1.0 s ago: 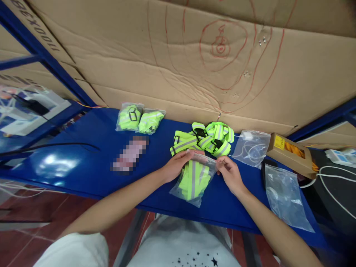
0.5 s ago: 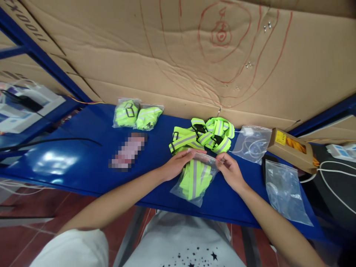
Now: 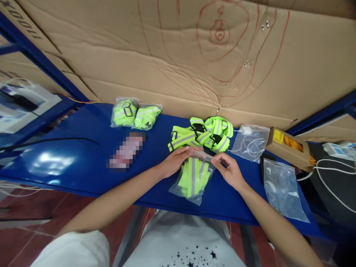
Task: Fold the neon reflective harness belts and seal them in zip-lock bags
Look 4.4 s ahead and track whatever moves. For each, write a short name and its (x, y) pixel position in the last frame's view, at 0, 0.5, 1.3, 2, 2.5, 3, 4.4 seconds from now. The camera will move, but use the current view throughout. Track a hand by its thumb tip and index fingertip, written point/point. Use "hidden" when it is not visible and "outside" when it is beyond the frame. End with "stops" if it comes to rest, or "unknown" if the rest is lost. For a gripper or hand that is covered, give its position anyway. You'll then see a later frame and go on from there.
zip-lock bag with folded neon harness: (193, 177) (195, 181) (199, 188) (201, 195) (202, 190) (206, 188) (162, 114)
left hand: (197, 149)/(203, 150) (198, 154)/(205, 155) (205, 182)/(210, 156) (207, 190)/(217, 164) (208, 186)/(217, 166) (169, 155)/(171, 145) (170, 125)/(154, 104)
right hand: (211, 160)/(213, 164) (212, 160)/(213, 163) (208, 164)/(210, 168) (205, 169)/(205, 170) (208, 165)/(210, 168) (214, 163)/(216, 167) (227, 149)/(218, 152)

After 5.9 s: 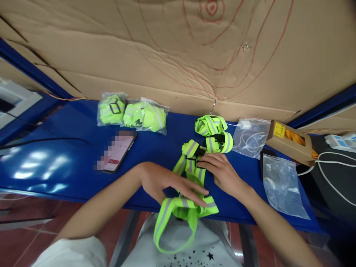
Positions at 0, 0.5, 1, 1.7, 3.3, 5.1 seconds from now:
neon reflective harness belt: (188, 193) (180, 194) (178, 194) (180, 201) (195, 130) (194, 140)
left hand: (176, 227)/(212, 209) (198, 163)/(201, 150) (193, 154)/(197, 148) (196, 168)/(199, 160) unknown
right hand: (215, 171)/(197, 166) (205, 162)/(206, 149) (208, 163)/(209, 143) (207, 163)/(199, 153) (352, 146)/(351, 146) outside

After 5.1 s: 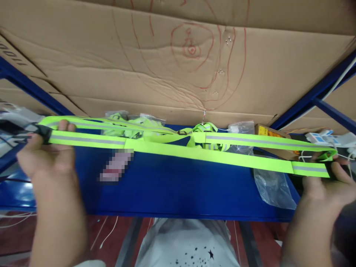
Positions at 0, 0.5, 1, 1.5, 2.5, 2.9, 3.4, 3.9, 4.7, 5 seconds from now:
neon reflective harness belt: (186, 144) (188, 156) (189, 170) (192, 165) (192, 165) (196, 164) (194, 164) (199, 166) (197, 168) (194, 169)

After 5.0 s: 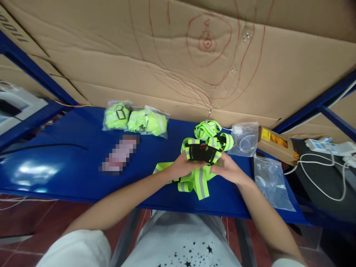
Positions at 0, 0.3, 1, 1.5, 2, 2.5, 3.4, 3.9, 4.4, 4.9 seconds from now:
neon reflective harness belt: (199, 165) (203, 165) (199, 184) (196, 185) (209, 182) (214, 153) (197, 178) (195, 187) (193, 180) (193, 181)
left hand: (209, 165)/(209, 153) (208, 165)/(215, 157) (206, 160)/(216, 171) (210, 160)/(213, 163) (204, 207)/(214, 214) (202, 159)/(203, 157) (211, 167)/(213, 155) (214, 171)/(217, 170) (204, 151)/(210, 160) (206, 168)/(214, 163)
right hand: (206, 168)/(200, 150) (210, 161)/(208, 146) (217, 159)/(206, 151) (209, 158)/(206, 144) (232, 149)/(238, 136) (250, 136)/(256, 129) (216, 155)/(220, 143) (215, 155)/(216, 144) (216, 160)/(203, 149) (207, 163)/(206, 165)

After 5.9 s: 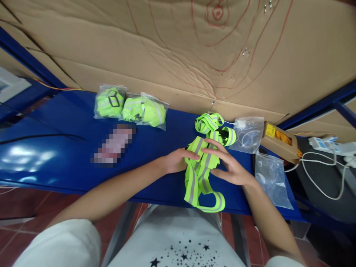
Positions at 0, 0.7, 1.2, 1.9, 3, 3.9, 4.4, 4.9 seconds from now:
neon reflective harness belt: (201, 171) (206, 175) (205, 172) (210, 163) (210, 174) (196, 159) (201, 160) (204, 162)
left hand: (200, 160)/(209, 154) (199, 187)/(209, 173) (205, 171)/(209, 169) (209, 161)/(197, 161) (212, 181)/(216, 171) (202, 153)/(203, 139) (206, 167)/(204, 147) (208, 166)/(212, 143)
right hand: (211, 169)/(202, 151) (211, 166)/(206, 151) (217, 162)/(211, 149) (214, 154)/(215, 142) (211, 162)/(216, 145) (206, 168)/(196, 163) (203, 159)/(207, 136) (203, 159)/(204, 148)

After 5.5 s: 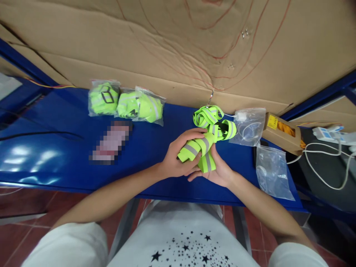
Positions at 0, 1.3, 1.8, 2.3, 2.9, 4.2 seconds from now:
neon reflective harness belt: (199, 151) (208, 151) (208, 150) (191, 130) (182, 126) (192, 137)
empty clear zip-lock bag: (249, 126) (249, 126) (249, 126) (251, 124) (217, 132) (221, 125)
left hand: (202, 155)/(205, 137) (208, 177)/(200, 124) (209, 165)/(210, 140) (198, 135)/(196, 122) (188, 124)/(184, 120) (200, 140)/(193, 129)
right hand: (212, 141)/(189, 152) (209, 152)/(202, 143) unknown

